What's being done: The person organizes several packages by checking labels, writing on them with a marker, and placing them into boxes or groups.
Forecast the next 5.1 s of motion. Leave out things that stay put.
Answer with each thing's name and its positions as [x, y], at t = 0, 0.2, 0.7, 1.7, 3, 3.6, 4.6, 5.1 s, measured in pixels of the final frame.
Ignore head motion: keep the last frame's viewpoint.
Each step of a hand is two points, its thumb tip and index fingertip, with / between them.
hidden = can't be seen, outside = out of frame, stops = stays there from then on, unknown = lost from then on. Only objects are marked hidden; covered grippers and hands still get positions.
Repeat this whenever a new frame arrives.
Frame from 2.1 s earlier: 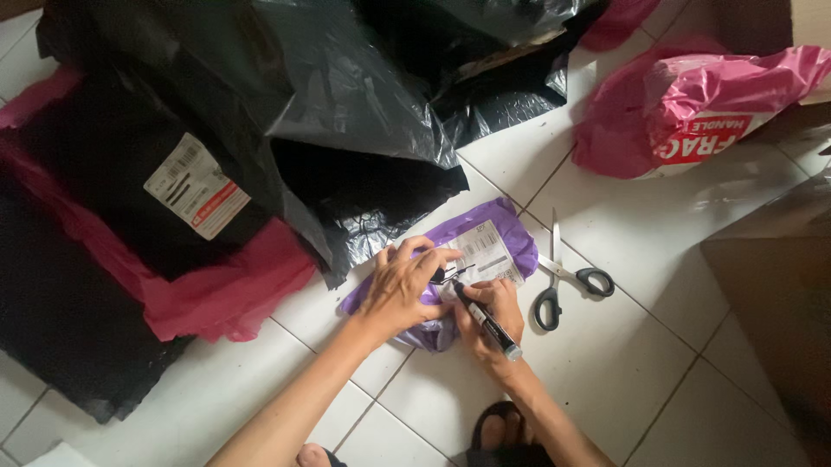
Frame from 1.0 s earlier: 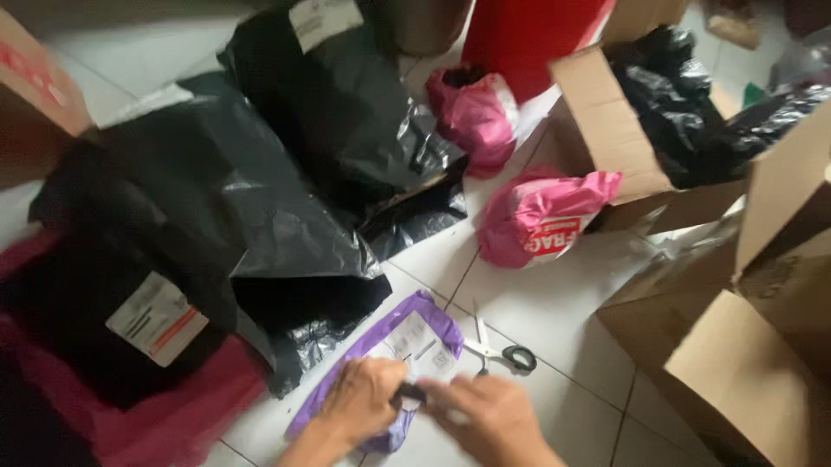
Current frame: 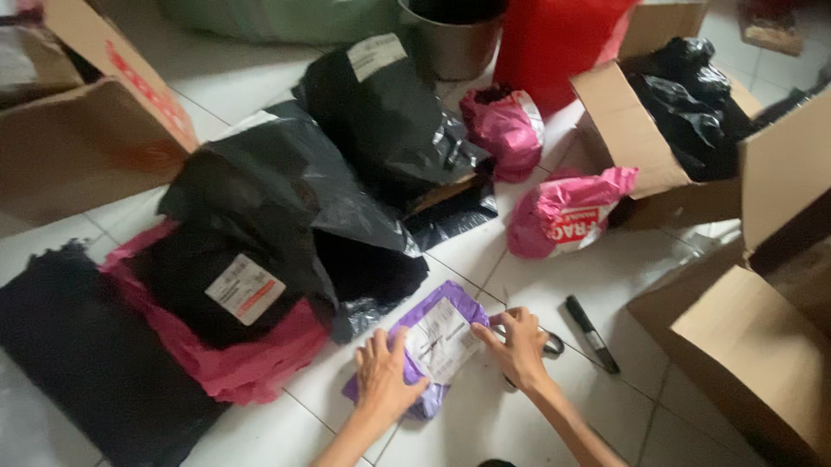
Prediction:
purple mailer bag with label: [426, 348] [452, 341] [382, 324] [199, 294] [208, 281] stops
pink mailer bag with fragile sticker: [566, 214] [566, 214] [566, 214] [566, 214] [471, 302] [468, 353] [396, 338] [490, 337]
crumpled black plastic wrap: hidden hidden hidden hidden [514, 213] hidden hidden [451, 260]
crumpled black plastic wrap: hidden hidden hidden hidden hidden [516, 291] [558, 220] [574, 270]
left hand: [426, 381]/[404, 327] [429, 401]/[433, 356] [384, 312]/[391, 260] [211, 282]/[160, 264] [461, 353]/[427, 256] [408, 390]/[435, 305] [337, 361]/[336, 344] [408, 400]/[419, 385]
right hand: [481, 331]/[495, 321] [502, 311]/[507, 312] [424, 172]/[434, 164] [569, 227]/[576, 214] [589, 233]/[591, 200] [504, 298]/[505, 270] [598, 214]/[625, 208] [566, 310]/[546, 301]

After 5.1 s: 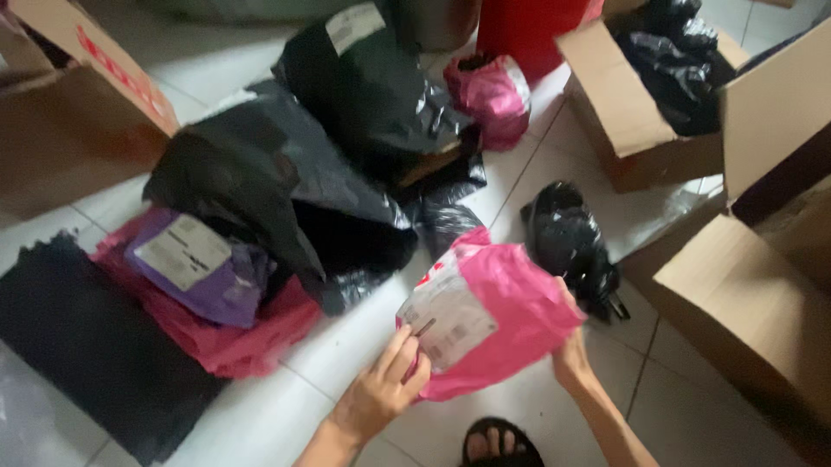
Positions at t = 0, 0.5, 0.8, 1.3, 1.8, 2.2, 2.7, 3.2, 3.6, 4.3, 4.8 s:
black marker: [615, 305] hidden hidden hidden hidden hidden hidden [605, 307] [635, 348] [445, 352] [458, 292]
pink mailer bag with fragile sticker: [487, 315] [471, 341] [471, 349] [440, 350] [434, 336] [454, 331] [468, 359] [414, 352] [418, 350] [411, 325] [418, 335]
left hand: [407, 378]/[417, 362] [395, 397]/[409, 378] [376, 336]/[374, 325] [376, 316]/[382, 324] [366, 331]/[367, 331] [404, 359]/[400, 349] [433, 367]/[382, 315] [415, 361]/[402, 317] [462, 393]/[443, 328] [462, 389]/[455, 386] [416, 352]/[398, 349]
right hand: [560, 283]/[541, 276] [514, 287]/[511, 298] [496, 316]/[496, 310] [480, 295]/[484, 275] [504, 287]/[520, 261] [496, 319]/[496, 291] [475, 310]/[470, 307] [599, 311]/[609, 303] [635, 346]/[636, 342] [462, 332]/[476, 363] [522, 292]/[480, 306]

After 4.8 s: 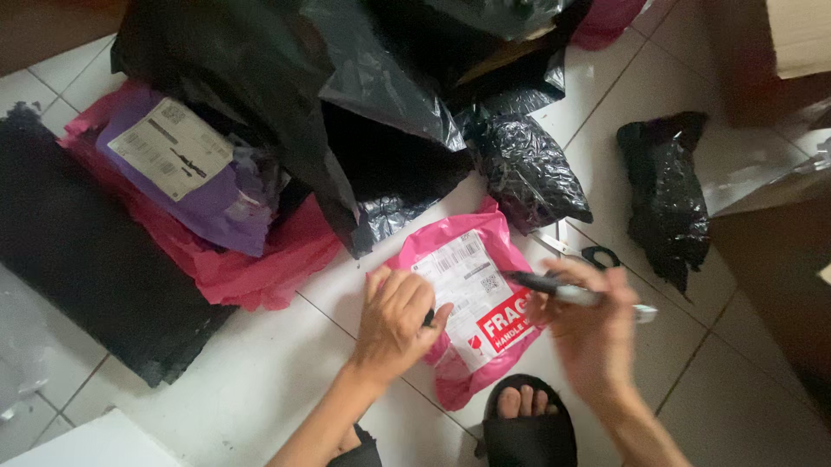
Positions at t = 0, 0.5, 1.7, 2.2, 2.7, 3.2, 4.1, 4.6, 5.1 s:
black marker: [574, 293] [479, 306] [471, 313] [478, 309] [488, 303] [471, 317] [468, 313] [456, 374] [546, 371]
pink mailer bag with fragile sticker: [461, 301] [462, 285] [462, 277] [463, 277] [461, 274] [462, 274] [462, 277] [96, 241] [96, 241]
left hand: [448, 309]/[427, 303] [446, 303]/[428, 254] [439, 305]/[428, 258] [437, 307]/[428, 254] [442, 303]/[429, 253] [438, 305]/[431, 257] [441, 306]/[431, 256] [445, 358]/[434, 353] [485, 384]/[497, 305]
right hand: [615, 273]/[546, 276] [454, 300]/[462, 287] [444, 309]/[453, 296] [451, 301]/[462, 290] [465, 291]/[479, 282] [445, 310]/[454, 297] [437, 310]/[446, 294] [456, 394]/[470, 378] [559, 386]/[553, 379]

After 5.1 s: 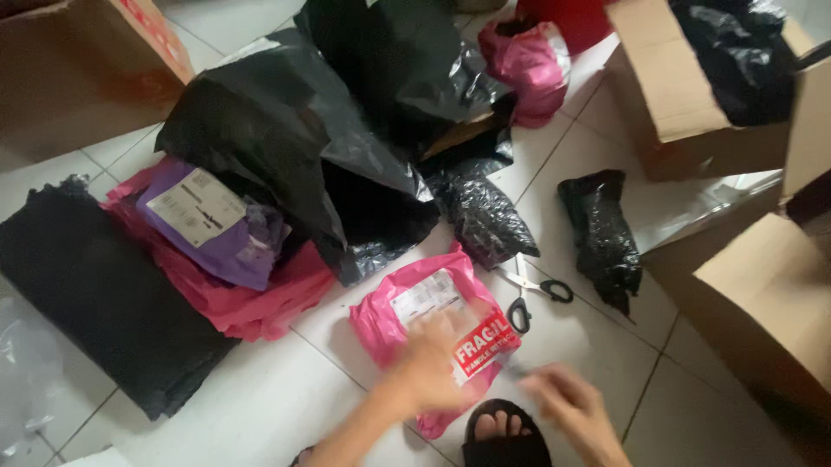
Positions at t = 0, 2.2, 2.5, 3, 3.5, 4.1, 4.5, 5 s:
black marker: [522, 374] [633, 352] stops
crumpled black plastic wrap: [601, 236] [598, 221] [609, 215] [507, 299] [373, 200] hidden hidden hidden
large dark grey mailer bag: [299, 153] [299, 153] [299, 153] [299, 136] [299, 106] [311, 120] [285, 100] [334, 70]
left hand: [468, 383]/[472, 314] [238, 213]/[190, 196] [362, 233]/[350, 201] [308, 212]/[325, 167] [302, 216]/[364, 108] [292, 191]/[315, 81] [298, 172]/[301, 57] [316, 157]/[358, 99]
right hand: [534, 386]/[531, 383] [587, 265]/[632, 218] [632, 233]/[631, 217] [556, 283]/[528, 290] [387, 174]/[376, 172] [353, 176]/[354, 180] [354, 171]/[351, 178] [491, 248]/[490, 188]

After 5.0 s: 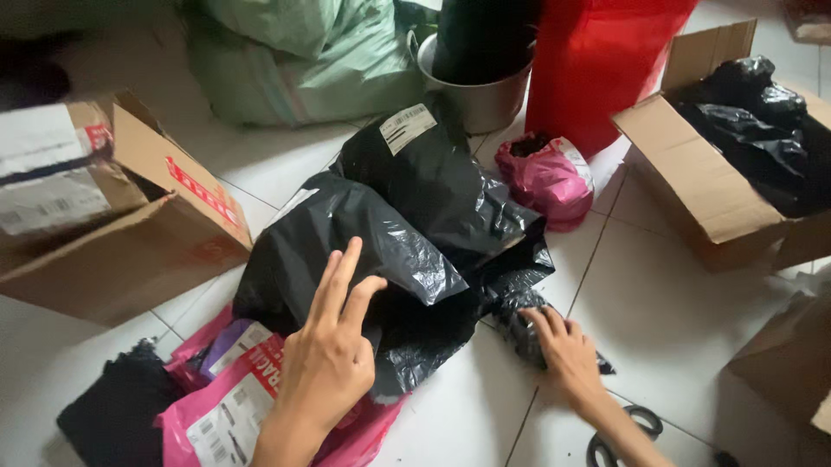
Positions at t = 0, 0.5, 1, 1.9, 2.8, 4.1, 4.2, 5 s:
pink mailer bag with fragile sticker: [547, 178] [547, 178] [547, 178] [547, 178] [564, 177] [513, 441] [516, 458] [494, 453]
crumpled black plastic wrap: [539, 330] [456, 360] hidden hidden hidden hidden hidden hidden
crumpled black plastic wrap: [528, 145] [528, 145] [528, 145] [528, 145] [559, 139] [564, 434] [552, 460] outside
large dark grey mailer bag: [357, 270] [359, 266] [359, 259] [337, 247] [361, 261] stops
left hand: [346, 336]/[381, 275] [355, 326]/[385, 244] [356, 321]/[384, 231] [374, 335]/[406, 268] [436, 337]/[426, 288] outside/[476, 401] outside/[456, 386] [463, 381]/[473, 391]
right hand: [538, 370]/[523, 305] [479, 339]/[465, 350] [372, 255]/[362, 262] [397, 303]/[395, 305] [575, 208]/[595, 200] [554, 437]/[558, 374] [545, 455]/[553, 390] outside/[508, 439]

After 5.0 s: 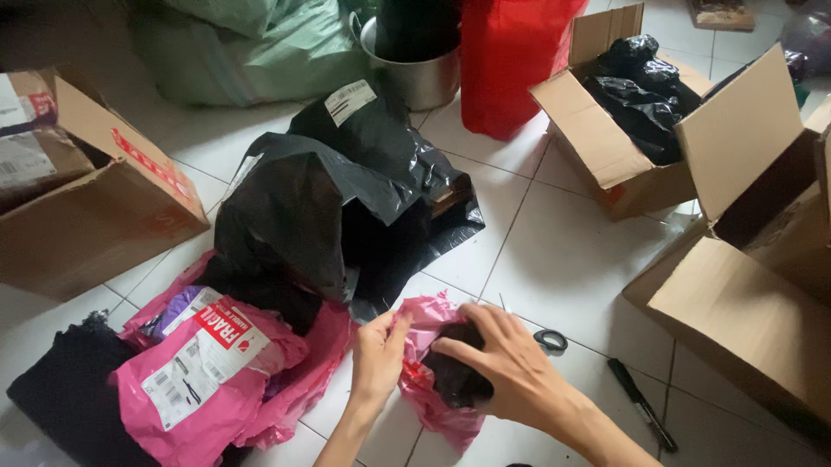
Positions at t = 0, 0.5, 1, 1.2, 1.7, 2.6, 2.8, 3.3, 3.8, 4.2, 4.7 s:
pink mailer bag with fragile sticker: [435, 367] [434, 352] [416, 363] [415, 358] [386, 380] [402, 396] [408, 403] [391, 391] [424, 380] [427, 374] [425, 385]
crumpled black plastic wrap: [458, 366] [491, 337] [478, 348] [482, 348] [517, 263] [526, 236] stops
crumpled black plastic wrap: hidden hidden hidden hidden hidden [466, 412] [514, 413] [512, 269] [514, 285] stops
left hand: [408, 312]/[418, 322] [369, 345]/[390, 334] [379, 344]/[402, 333] [347, 365]/[366, 352] [329, 396]/[347, 386] [349, 389]/[369, 379] [354, 382]/[375, 377] [381, 373]/[405, 374] [349, 386]/[365, 381] [353, 365]/[362, 361] [358, 351]/[359, 342]
right hand: [473, 401]/[439, 344] [487, 342]/[482, 287] [459, 364]/[460, 355] [471, 349]/[470, 337] [526, 273]/[552, 241] [460, 420]/[432, 375] [513, 425]/[465, 376] [519, 290]/[547, 241] [498, 329]/[487, 321] [499, 367]/[492, 326] [459, 362]/[449, 339]

